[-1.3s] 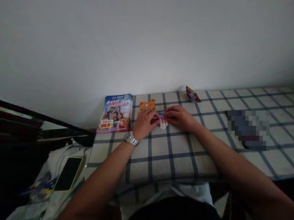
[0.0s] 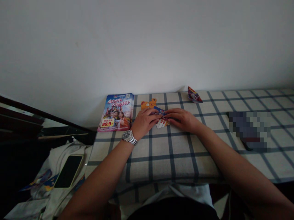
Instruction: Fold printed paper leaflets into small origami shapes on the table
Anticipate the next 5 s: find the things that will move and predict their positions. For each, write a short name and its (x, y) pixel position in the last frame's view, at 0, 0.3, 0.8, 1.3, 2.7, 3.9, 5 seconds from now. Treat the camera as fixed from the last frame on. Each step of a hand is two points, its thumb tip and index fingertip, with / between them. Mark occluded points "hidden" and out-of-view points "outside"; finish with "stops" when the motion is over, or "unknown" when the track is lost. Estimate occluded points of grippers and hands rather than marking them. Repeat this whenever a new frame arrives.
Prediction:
left hand: (159, 120)/(163, 117) (158, 119)/(162, 116) (161, 122)/(163, 117) (154, 120)/(162, 115) (163, 127)/(165, 121) (160, 125)/(166, 120) (158, 122)/(166, 116)

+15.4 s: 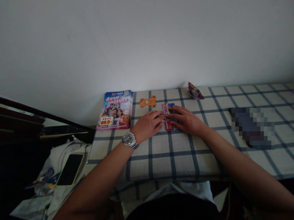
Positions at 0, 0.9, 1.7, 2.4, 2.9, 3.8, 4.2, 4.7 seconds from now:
right hand: (172, 123)/(167, 117) (174, 121)/(169, 118) (175, 121)/(169, 118) (176, 122)/(170, 120) (174, 120)/(171, 119) (171, 115)/(171, 116) (171, 117)/(171, 116) (172, 124)/(171, 117)

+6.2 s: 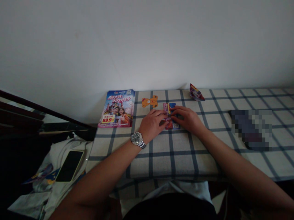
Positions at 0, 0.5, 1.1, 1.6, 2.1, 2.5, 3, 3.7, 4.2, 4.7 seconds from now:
right hand: (173, 117)/(171, 116) (172, 120)/(172, 117) (172, 127)/(172, 118) (173, 118)/(172, 116) (172, 115)/(171, 114) (172, 114)/(171, 114) (171, 107)/(172, 108) (170, 101)/(171, 102) (171, 102)/(171, 103) (170, 105)/(170, 105)

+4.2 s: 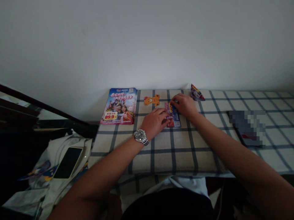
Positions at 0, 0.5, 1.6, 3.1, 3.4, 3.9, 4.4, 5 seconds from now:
right hand: (171, 102)/(172, 102) (171, 104)/(171, 104) (172, 107)/(173, 108) (174, 115)/(171, 111) (173, 121)/(169, 113) (173, 125)/(169, 112) (173, 114)/(170, 111) (173, 115)/(170, 111)

